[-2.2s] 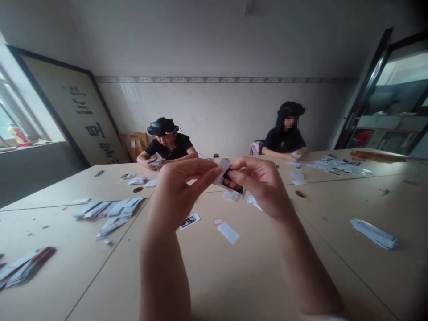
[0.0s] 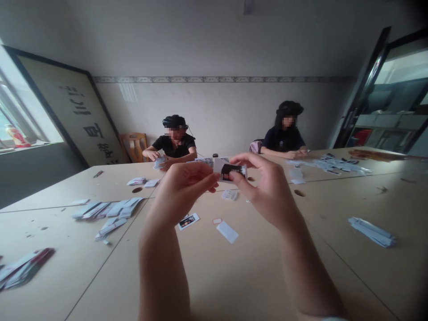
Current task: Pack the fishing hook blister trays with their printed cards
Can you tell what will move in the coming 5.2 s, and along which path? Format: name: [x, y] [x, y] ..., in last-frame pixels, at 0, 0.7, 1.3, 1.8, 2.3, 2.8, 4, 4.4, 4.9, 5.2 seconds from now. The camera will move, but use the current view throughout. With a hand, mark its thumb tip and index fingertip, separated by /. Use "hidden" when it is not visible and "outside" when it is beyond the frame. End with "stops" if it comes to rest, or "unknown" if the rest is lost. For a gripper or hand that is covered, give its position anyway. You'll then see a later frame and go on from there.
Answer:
black printed sticker card: [232, 172] [227, 165] [228, 164] [227, 164] [228, 163] [229, 163] [234, 165] [236, 166] stops
left hand: [221, 175]/[219, 184] [217, 171]/[217, 177] [219, 173]/[219, 178] [218, 170]/[221, 181] [219, 171]/[219, 180] [219, 171]/[221, 179] [219, 170]/[218, 173] [222, 173]/[218, 179] stops
right hand: [235, 172]/[231, 163] [228, 172]/[224, 174] [229, 174]/[227, 180] [230, 172]/[228, 179] [229, 173]/[229, 178] [232, 171]/[231, 177] [233, 164]/[236, 165] [233, 164]/[237, 167] stops

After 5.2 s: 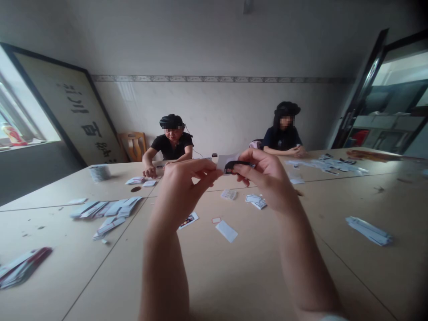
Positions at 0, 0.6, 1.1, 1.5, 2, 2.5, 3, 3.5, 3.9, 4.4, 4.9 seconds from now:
black printed sticker card: [236, 166] [237, 165] [237, 165] [238, 166] [239, 167] [242, 169] [244, 171] [243, 169] [243, 168] [250, 166] [255, 155]
white sticker backing paper: [223, 163] [223, 162] [222, 162] [224, 166] [224, 169] [228, 171] [230, 174] [230, 172] [229, 173] [228, 177] [219, 163]
left hand: [219, 171]/[214, 180] [220, 172]/[217, 177] [221, 174]/[217, 181] [224, 178]/[218, 186] [223, 180]/[216, 190] [228, 184]/[229, 190] [233, 190]/[232, 195] [230, 189]/[227, 196] [231, 189]/[228, 196] [226, 191]/[223, 196] [215, 181]/[214, 184]
right hand: [232, 165]/[237, 167] [232, 164]/[238, 166] [233, 163]/[240, 165] [230, 169]/[239, 166] [231, 170]/[240, 168] [235, 172]/[242, 170] [239, 175]/[244, 172] [238, 176]/[238, 172] [237, 175]/[237, 171] [247, 172]/[248, 169] [256, 154]/[257, 153]

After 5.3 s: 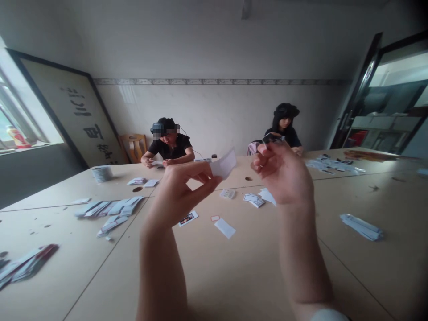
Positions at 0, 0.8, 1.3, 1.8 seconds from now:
black printed sticker card: [270, 140] [250, 185] [237, 198] [251, 188]
white sticker backing paper: [224, 165] [228, 215] [225, 219] [243, 206]
left hand: [218, 180]/[213, 187] [222, 222]/[223, 208] [223, 225]/[222, 214] [222, 221]/[222, 212]
right hand: [270, 141]/[274, 140] [251, 186]/[254, 181] [236, 202]/[235, 198] [251, 204]/[254, 190]

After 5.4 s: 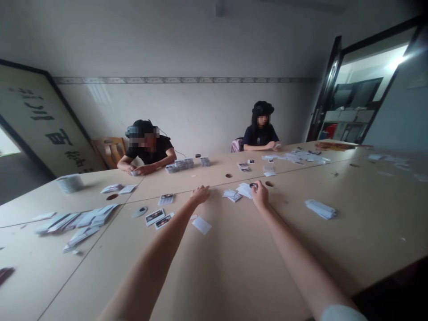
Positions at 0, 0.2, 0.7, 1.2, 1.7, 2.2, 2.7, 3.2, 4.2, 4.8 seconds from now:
black printed sticker card: [253, 185] [254, 186] [243, 181] [227, 174] [179, 161] [169, 174] [163, 174] [158, 175] [160, 208] [162, 194]
clear plastic fishing hook tray: [205, 193] [197, 199] [158, 172] [130, 168] [153, 171] [126, 188] [118, 190] [101, 195] [94, 185] [79, 176]
left hand: [212, 195]/[209, 190] [207, 196]/[203, 192] [159, 164]/[160, 163] [134, 159]/[130, 156] [171, 173]/[176, 156] [153, 176]/[160, 168] [150, 176]/[156, 168] [146, 173]/[148, 166] [164, 194]/[139, 163] [159, 173]/[125, 151]

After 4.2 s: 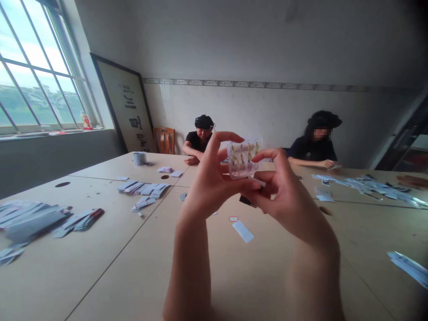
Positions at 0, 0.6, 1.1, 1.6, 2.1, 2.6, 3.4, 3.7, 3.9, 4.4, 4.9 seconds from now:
black printed sticker card: [248, 198] [252, 184] [263, 174] [274, 163] [282, 160] [274, 163] [273, 169] [274, 170] [274, 168] [278, 163] [278, 164]
clear plastic fishing hook tray: [244, 159] [240, 148] [240, 143] [242, 145] [250, 160] [258, 165] [260, 168] [263, 168] [263, 168] [268, 170] [269, 170]
left hand: [268, 185]/[241, 148] [266, 162]/[233, 133] [265, 161]/[226, 122] [265, 159]/[230, 134] [256, 162]/[253, 133] [259, 156]/[255, 150] [261, 162]/[255, 150] [263, 164]/[257, 150] [256, 154]/[258, 150] [260, 155]/[264, 153] [262, 156]/[260, 155]
right hand: [242, 190]/[253, 166] [245, 178]/[263, 168] [259, 164]/[265, 169] [274, 155]/[279, 159] [272, 160]/[277, 152] [264, 159]/[272, 158] [269, 160]/[273, 162] [271, 161]/[277, 164] [271, 159]/[277, 161] [275, 155]/[279, 159] [275, 156]/[279, 160]

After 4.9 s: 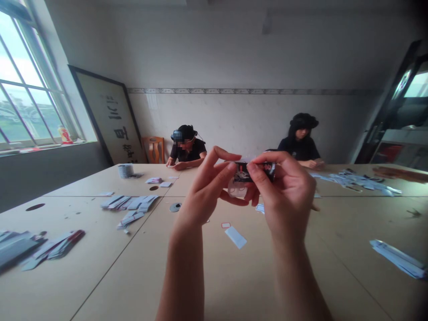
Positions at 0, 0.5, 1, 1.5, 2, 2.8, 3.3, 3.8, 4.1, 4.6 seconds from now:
left hand: [237, 165]/[237, 164] [237, 163]/[239, 163] [233, 162]/[238, 163] [228, 161]/[234, 162] [230, 161]/[238, 163] [235, 161]/[236, 162] [237, 163]/[238, 163] [237, 162]/[237, 162] [239, 161]/[238, 164] [232, 161]/[237, 162]

